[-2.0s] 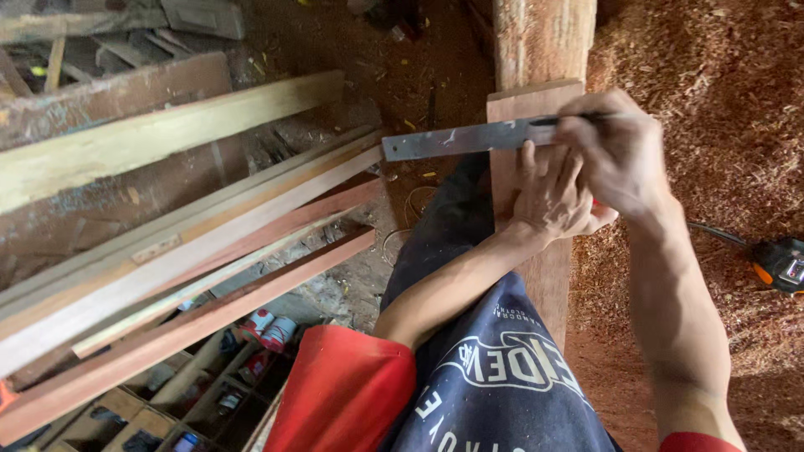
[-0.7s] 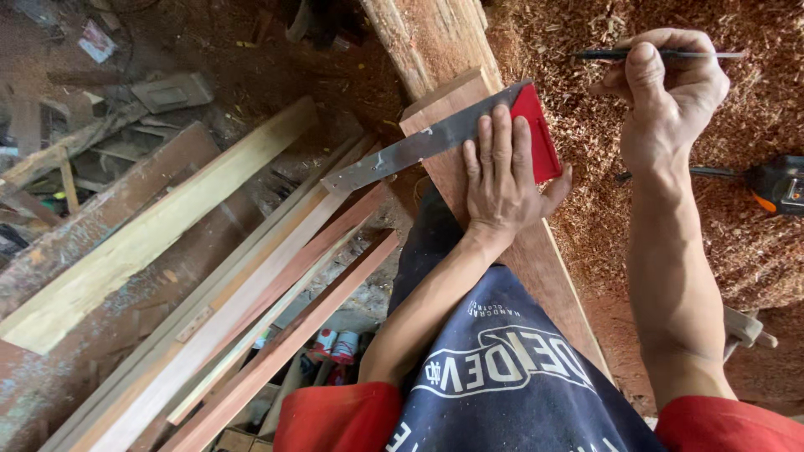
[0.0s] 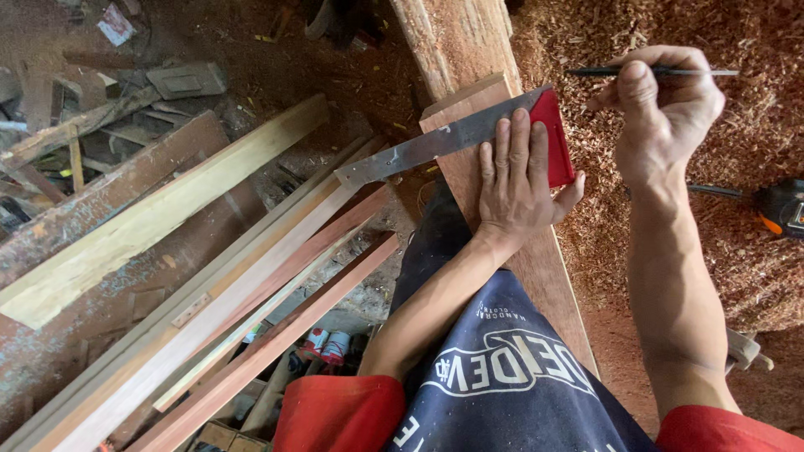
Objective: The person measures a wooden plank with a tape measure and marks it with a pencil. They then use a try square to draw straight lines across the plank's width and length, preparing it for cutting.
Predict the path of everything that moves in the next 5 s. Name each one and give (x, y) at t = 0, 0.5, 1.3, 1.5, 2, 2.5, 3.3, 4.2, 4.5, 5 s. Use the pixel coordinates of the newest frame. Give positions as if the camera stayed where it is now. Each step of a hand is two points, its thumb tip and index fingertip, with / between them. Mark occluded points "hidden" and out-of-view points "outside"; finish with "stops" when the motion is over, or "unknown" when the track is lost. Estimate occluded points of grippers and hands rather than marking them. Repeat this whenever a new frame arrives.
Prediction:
try square with red handle: (462, 133) (455, 132) (463, 128) (468, 152) (466, 207) (492, 121) (502, 115) (350, 167) (379, 176) (438, 146)
black pen: (656, 72) (455, 120) (605, 96) (617, 174) (547, 351) (541, 269) (527, 202) (503, 212) (424, 191) (465, 131)
left hand: (580, 174)/(533, 122) (562, 192)/(549, 162) (578, 181)/(538, 123) (568, 240)/(528, 175) (406, 253)/(420, 236) (440, 165)/(444, 159) (443, 161)/(442, 158) (371, 228)/(365, 219) (441, 225)/(404, 203) (469, 217)/(414, 161)
right hand: (630, 62)/(627, 67) (441, 124)/(447, 115) (593, 83)/(589, 97) (572, 170)/(596, 189) (567, 335)/(550, 347) (572, 263)/(544, 264) (517, 192)/(518, 189) (500, 198)/(484, 187) (415, 210)/(427, 201) (476, 160)/(475, 165)

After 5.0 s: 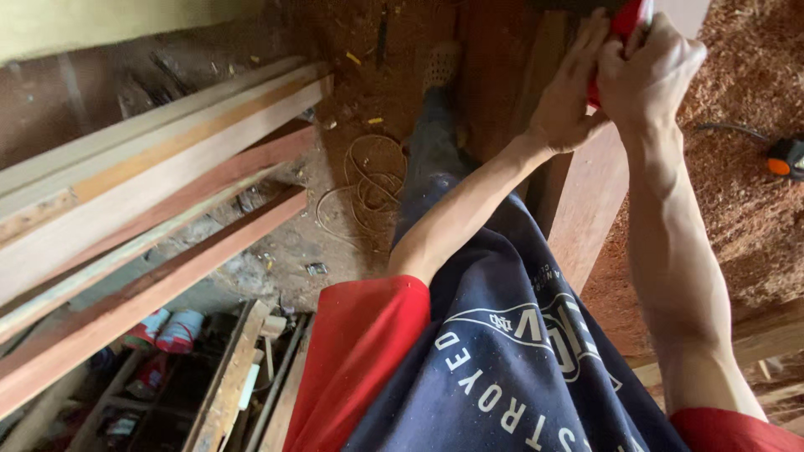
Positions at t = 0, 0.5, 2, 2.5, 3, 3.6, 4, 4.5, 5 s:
try square with red handle: (618, 19) outside (602, 4) (552, 72) (595, 160) (539, 215) (576, 256) (504, 220) (534, 243)
black pen: (647, 13) (655, 25) hidden hidden (580, 314) (590, 355) (605, 342) (627, 323) (657, 298)
wide reddish wooden plank: (590, 201) (590, 201) (590, 201) (590, 201) (565, 263) (565, 288) (563, 300) (549, 282) (576, 290)
left hand: (629, 110)/(601, 24) (621, 108)/(600, 23) (622, 98)/(601, 26) (556, 114)/(543, 87) (617, 229)/(586, 193) (610, 255)/(549, 216) (612, 296)/(587, 241) (501, 254)/(496, 235) (476, 276)/(479, 261)
right hand: (636, 54)/(633, 58) (634, 53)/(633, 71) outside (763, 87)/(719, 113) (569, 307)/(564, 315) (554, 358)/(571, 360) (547, 369)/(564, 374) (544, 343)/(558, 343) (642, 285)/(629, 294)

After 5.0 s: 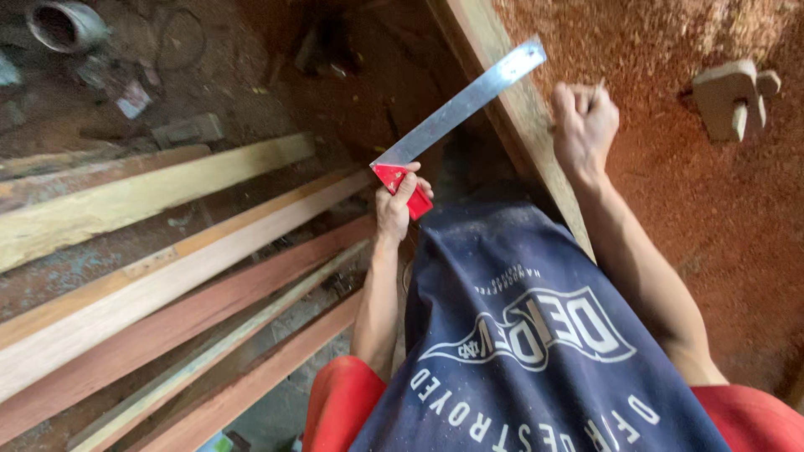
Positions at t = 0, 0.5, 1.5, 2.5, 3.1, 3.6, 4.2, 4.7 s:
try square with red handle: (442, 122) (459, 152) (401, 161) (415, 159) stops
black pen: (595, 92) (576, 70) (595, 114) (596, 56) (587, 53) (562, 53) (576, 59) (542, 89)
left hand: (405, 175)/(413, 168) (398, 177)/(404, 170) (486, 115)/(485, 95) (490, 113)/(493, 92) stops
right hand: (562, 88)/(567, 110) (532, 81)/(553, 83) (600, 74)/(590, 97) (580, 56)/(588, 48) (551, 64)/(551, 58) (532, 62)/(524, 68) (547, 57)/(539, 57) (514, 84)/(517, 68)

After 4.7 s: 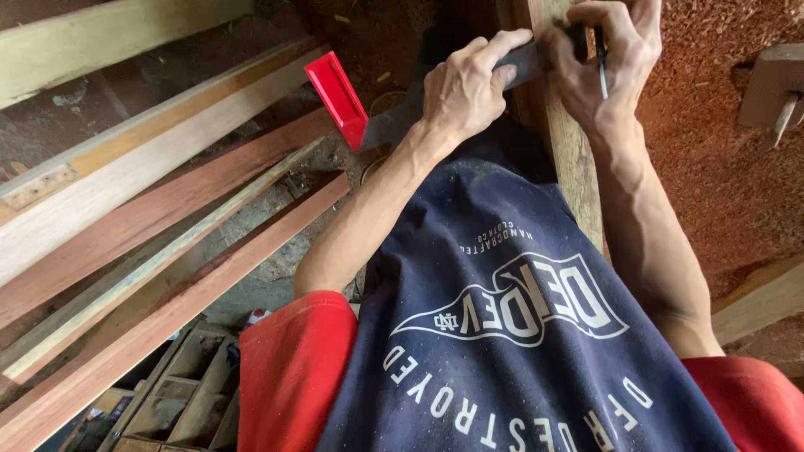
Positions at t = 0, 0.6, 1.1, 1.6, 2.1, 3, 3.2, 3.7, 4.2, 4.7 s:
black pen: (601, 60) (597, 54) (685, 37) (719, 47) (683, 48) (645, 42) (615, 43) (610, 39) stops
right hand: (563, 37)/(577, 18) (559, 36)/(583, 17) (641, 15)/(650, 0) (672, 34)/(682, 24) (648, 24)/(646, 13) (592, 33)/(591, 28) (568, 42)/(566, 36) stops

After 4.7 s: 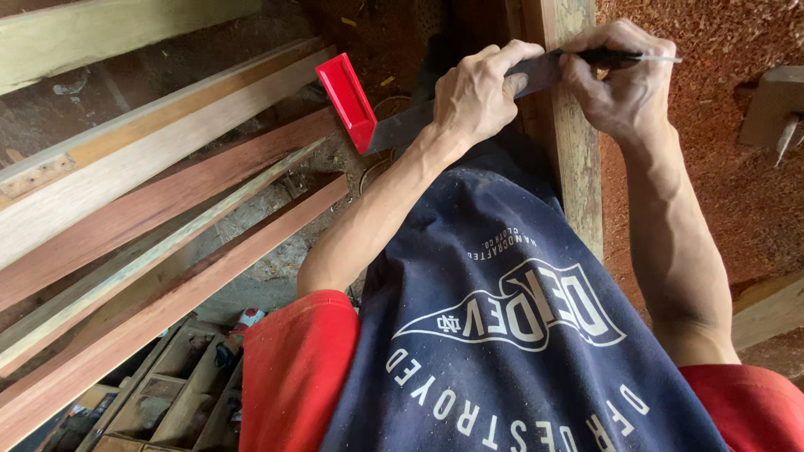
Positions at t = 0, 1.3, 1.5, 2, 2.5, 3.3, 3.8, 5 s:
try square with red handle: (417, 121) (416, 121) (416, 122) (417, 121) (416, 121) (417, 118) (424, 107) (405, 75)
black pen: (618, 56) (619, 55) (616, 57) (620, 57) (731, 142) (594, 61) (600, 61) (729, 6)
left hand: (524, 80)/(537, 49) (522, 78)/(513, 49) (522, 78)/(513, 48) (523, 79)/(512, 49) (524, 77)/(511, 48) (525, 73)/(512, 48) (532, 67)/(536, 37) (512, 16)/outside
right hand: (579, 56)/(573, 52) (580, 58)/(575, 58) (578, 57)/(574, 57) (580, 58)/(576, 57) (698, 116)/(698, 125) (555, 43)/(608, 17) (574, 24)/(599, 17) (699, 1)/outside

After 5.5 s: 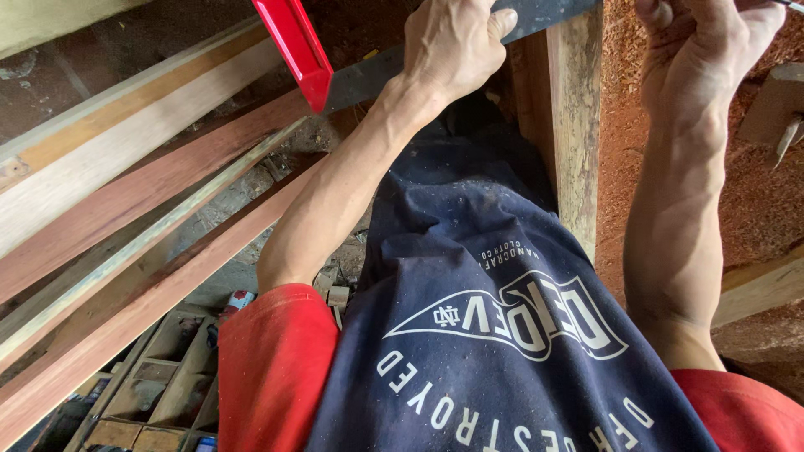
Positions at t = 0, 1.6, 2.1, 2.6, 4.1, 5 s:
black pen: (785, 4) hidden hidden (724, 22) (630, 17) (629, 16)
left hand: (512, 16)/outside (513, 13)/outside (513, 17)/outside (506, 16)/outside outside/(528, 1) outside/(527, 10)

